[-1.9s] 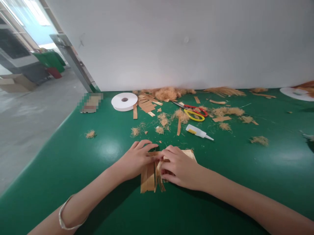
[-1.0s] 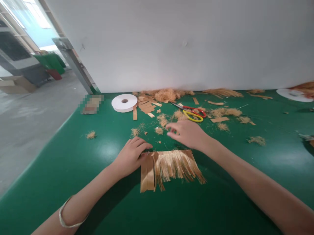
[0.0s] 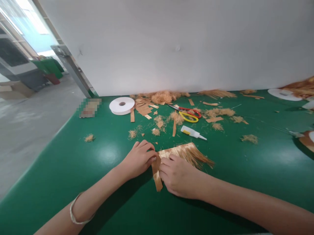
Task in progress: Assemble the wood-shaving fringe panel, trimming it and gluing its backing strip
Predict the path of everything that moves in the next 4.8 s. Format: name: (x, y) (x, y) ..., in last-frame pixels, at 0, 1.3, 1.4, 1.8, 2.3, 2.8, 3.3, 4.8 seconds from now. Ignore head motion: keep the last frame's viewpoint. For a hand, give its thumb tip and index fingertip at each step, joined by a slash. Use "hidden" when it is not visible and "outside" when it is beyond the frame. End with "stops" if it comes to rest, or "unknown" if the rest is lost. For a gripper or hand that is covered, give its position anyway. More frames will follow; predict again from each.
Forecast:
tan wood-shaving fringe panel: (179, 159) (174, 163) stops
left hand: (154, 157)/(155, 158) (166, 155)/(157, 144) (166, 155)/(157, 144) (164, 155)/(157, 149) (162, 155)/(161, 157) (163, 155)/(161, 157) (163, 156)/(161, 157) (162, 152)/(155, 152)
right hand: (165, 183)/(164, 177) (164, 145)/(165, 149) (165, 147)/(165, 150) (166, 150)/(169, 154) (165, 150)/(167, 154) (169, 148)/(171, 151) (166, 151)/(169, 155) (163, 153)/(164, 156)

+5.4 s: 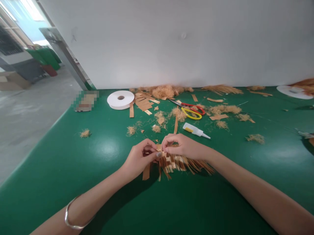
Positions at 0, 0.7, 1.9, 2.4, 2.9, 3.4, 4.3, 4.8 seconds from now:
left hand: (162, 153)/(156, 151) (161, 151)/(153, 151) (160, 153)/(152, 149) (158, 154)/(156, 150) (157, 156)/(157, 155) stops
right hand: (165, 149)/(166, 154) (175, 135)/(178, 139) (164, 127)/(168, 121) (180, 98)/(175, 97) (182, 118)/(158, 116) (158, 153)/(156, 136) (174, 115)/(172, 115) (170, 102)/(157, 101)

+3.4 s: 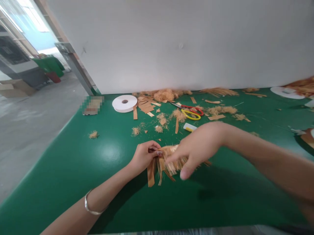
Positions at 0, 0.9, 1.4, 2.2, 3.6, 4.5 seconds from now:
right hand: (164, 146)/(160, 134) (176, 114)/(174, 116) (172, 104)/(161, 104) (166, 113)/(155, 109) (178, 139)/(173, 136) (191, 127)/(184, 115)

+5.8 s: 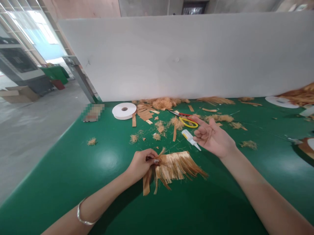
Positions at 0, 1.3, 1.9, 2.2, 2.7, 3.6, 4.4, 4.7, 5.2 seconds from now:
right hand: (209, 117)/(192, 118) (189, 133)/(188, 116) (204, 122)/(195, 114) (194, 131)/(189, 120) (201, 121)/(191, 119) (200, 124)/(217, 110) (194, 133)/(188, 120) (198, 126)/(210, 114) (195, 128)/(204, 111)

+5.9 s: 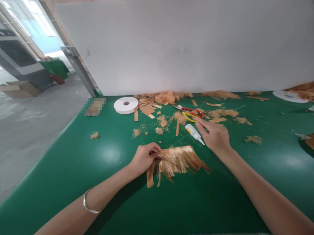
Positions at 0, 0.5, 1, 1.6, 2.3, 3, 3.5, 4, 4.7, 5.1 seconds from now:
tan wood-shaving fringe panel: (175, 161) (175, 161) (175, 162) (175, 162) (176, 161) (175, 162) (178, 162) (179, 165) (175, 151) (176, 154)
left hand: (156, 154)/(160, 153) (156, 155)/(160, 153) (156, 154)/(160, 153) (156, 155)/(160, 153) (155, 154)/(160, 153) (155, 154)/(160, 153) (157, 161)/(163, 154) (164, 154)/(166, 140) (164, 144)/(166, 131) (162, 153)/(164, 141)
right hand: (198, 125)/(194, 121) (198, 121)/(193, 132) (196, 128)/(176, 134) (186, 133)/(182, 126) (189, 130)/(183, 127) (198, 121)/(196, 130) (191, 138)/(187, 145) (177, 146)/(178, 153) (179, 140)/(178, 146) (182, 141)/(182, 150)

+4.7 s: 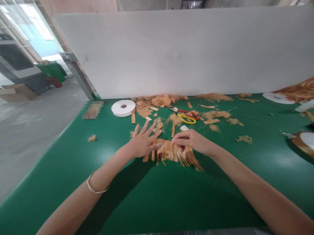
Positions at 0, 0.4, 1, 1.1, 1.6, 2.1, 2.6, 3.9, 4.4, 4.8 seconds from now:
tan wood-shaving fringe panel: (171, 151) (172, 154) (174, 157) stops
left hand: (160, 145)/(162, 132) (158, 154)/(160, 142) unknown
right hand: (173, 140)/(172, 146) (176, 142)/(176, 150) (178, 134)/(179, 141) (179, 135)/(181, 143) (169, 150)/(171, 155) (162, 137)/(163, 148) (169, 139)/(168, 142) (175, 120)/(161, 152) (179, 157)/(179, 184) (174, 148)/(168, 171)

